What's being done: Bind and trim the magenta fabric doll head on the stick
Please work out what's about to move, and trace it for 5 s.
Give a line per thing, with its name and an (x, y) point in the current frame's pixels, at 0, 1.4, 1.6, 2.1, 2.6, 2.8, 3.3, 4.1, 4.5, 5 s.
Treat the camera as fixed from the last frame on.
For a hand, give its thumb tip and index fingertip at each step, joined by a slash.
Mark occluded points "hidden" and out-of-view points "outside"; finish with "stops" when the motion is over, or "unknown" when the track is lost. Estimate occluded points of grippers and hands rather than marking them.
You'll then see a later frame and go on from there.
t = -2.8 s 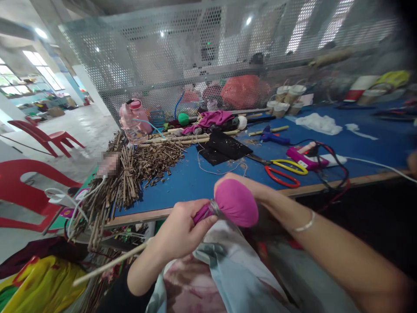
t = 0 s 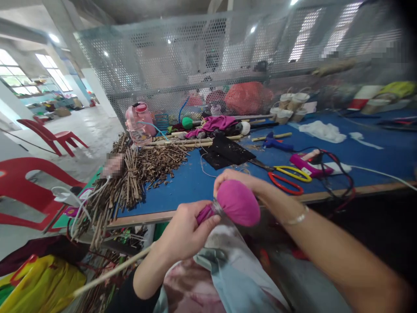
magenta fabric doll head on a stick: (233, 203) (233, 205) (212, 179) (221, 180) (236, 203) (225, 195) (211, 179) (238, 211) (215, 188) (215, 182)
gray binding thread: (214, 197) (212, 192) (205, 187) (218, 199) (213, 194) (209, 187) (213, 195) (217, 196) (210, 203) (220, 203)
left hand: (220, 218)/(220, 223) (218, 216)/(216, 220) (206, 203)/(206, 199) (209, 202)/(210, 192) (219, 217)/(217, 217) (213, 207)/(210, 211) (205, 196)/(203, 193) (220, 222)/(224, 219) (208, 209)/(210, 212) (205, 204)/(206, 196)
right hand: (213, 190)/(218, 191) (209, 187)/(211, 190) (208, 193)/(211, 199) (225, 203)/(218, 204) (211, 190)/(212, 191) (210, 182)/(211, 185) (218, 197)/(234, 217) (214, 199)/(224, 209) (214, 202)/(232, 217) (226, 208)/(248, 231)

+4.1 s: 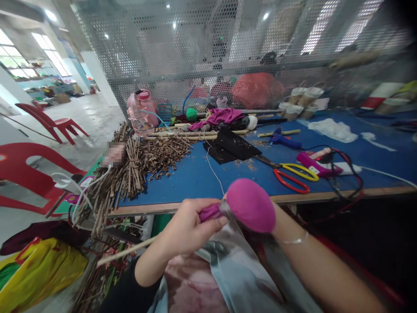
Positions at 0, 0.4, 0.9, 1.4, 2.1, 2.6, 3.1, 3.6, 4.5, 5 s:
magenta fabric doll head on a stick: (245, 206) (220, 182) (221, 176) (244, 209) (221, 177) (239, 207) (219, 174) (219, 179) (205, 160) (204, 158)
blue hot glue gun: (283, 139) (283, 139) (283, 139) (283, 139) (283, 139) (283, 139) (283, 139) (283, 139) (283, 139) (277, 150)
gray binding thread: (222, 190) (217, 196) (226, 197) (221, 177) (218, 200) (225, 167) (214, 196) (221, 196) (228, 169) (228, 169)
left hand: (225, 217)/(229, 213) (213, 203)/(214, 206) (210, 198)/(211, 189) (223, 225)/(226, 217) (210, 198)/(210, 189) (221, 217)/(220, 219) (209, 192)/(211, 188) (215, 197)/(213, 188) (202, 169)/(197, 180) (201, 167)/(198, 179)
right hand: (219, 193)/(228, 203) (222, 196)/(240, 213) (232, 202)/(254, 227) (216, 193)/(224, 195) (229, 207)/(216, 209) (214, 189)/(217, 192) (220, 203)/(212, 208) (223, 199)/(214, 202) (273, 139)/(267, 137) unknown

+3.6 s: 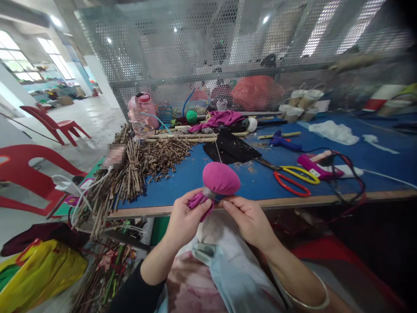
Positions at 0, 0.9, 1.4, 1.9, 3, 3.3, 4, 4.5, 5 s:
magenta fabric doll head on a stick: (218, 182) (204, 162) (204, 160) (205, 162) (208, 164) stops
blue hot glue gun: (283, 141) (283, 141) (277, 153) (266, 172) (237, 183) (237, 182) (296, 135) (272, 131) (280, 142)
gray binding thread: (220, 199) (228, 172) (228, 172) (228, 172) (228, 172) (228, 172) (228, 172) (228, 172) (214, 189)
left hand: (214, 200)/(212, 191) (201, 172)/(196, 183) (200, 170)/(198, 181) (203, 175)/(204, 177) (204, 177)/(207, 173) (204, 178)/(207, 173) (204, 177)/(205, 174) (205, 177)/(207, 174) (205, 185)/(207, 177)
right hand: (223, 202)/(214, 206) (273, 142)/(267, 140) unknown

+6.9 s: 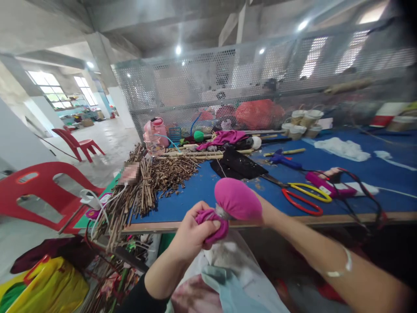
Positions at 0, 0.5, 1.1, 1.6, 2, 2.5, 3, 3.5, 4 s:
magenta fabric doll head on a stick: (233, 202) (215, 178) (208, 179) (247, 216) (206, 181) (215, 185) (252, 229) (207, 184) (227, 191)
gray binding thread: (221, 170) (226, 178) (232, 189) (226, 208) (214, 195) (224, 204) (217, 202) (211, 200) hidden
left hand: (221, 221)/(210, 219) (212, 198)/(204, 199) (203, 198)/(195, 200) (229, 228)/(221, 224) (202, 198)/(196, 199) (206, 202)/(198, 203) (220, 230)/(215, 223) (201, 199)/(196, 201) (213, 203)/(216, 209)

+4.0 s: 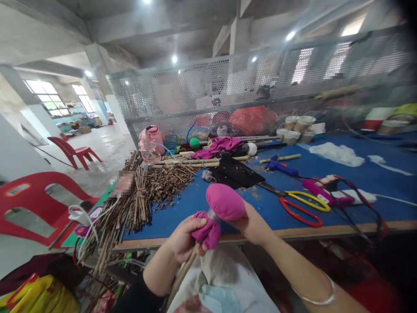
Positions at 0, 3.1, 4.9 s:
magenta fabric doll head on a stick: (222, 205) (146, 172) (156, 170)
gray yarn ball: (207, 176) (295, 137) (242, 174)
gray binding thread: hidden (226, 188) (196, 173)
left hand: (207, 219)/(210, 224) (144, 178)/(162, 180) (151, 176)/(168, 176)
right hand: (221, 215)/(215, 195) (287, 126)/(287, 127) (239, 168)/(237, 166)

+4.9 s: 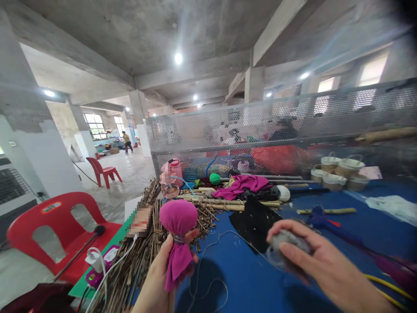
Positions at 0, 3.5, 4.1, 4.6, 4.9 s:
magenta fabric doll head on a stick: (179, 223) hidden (206, 246) (227, 248) (232, 253)
gray binding thread: (225, 235) (240, 220) (289, 301) (271, 286) (313, 309)
right hand: (285, 245)/(278, 236) (223, 188)/(222, 189) (325, 306)/outside (243, 299)/(241, 289) (244, 282)/(258, 299)

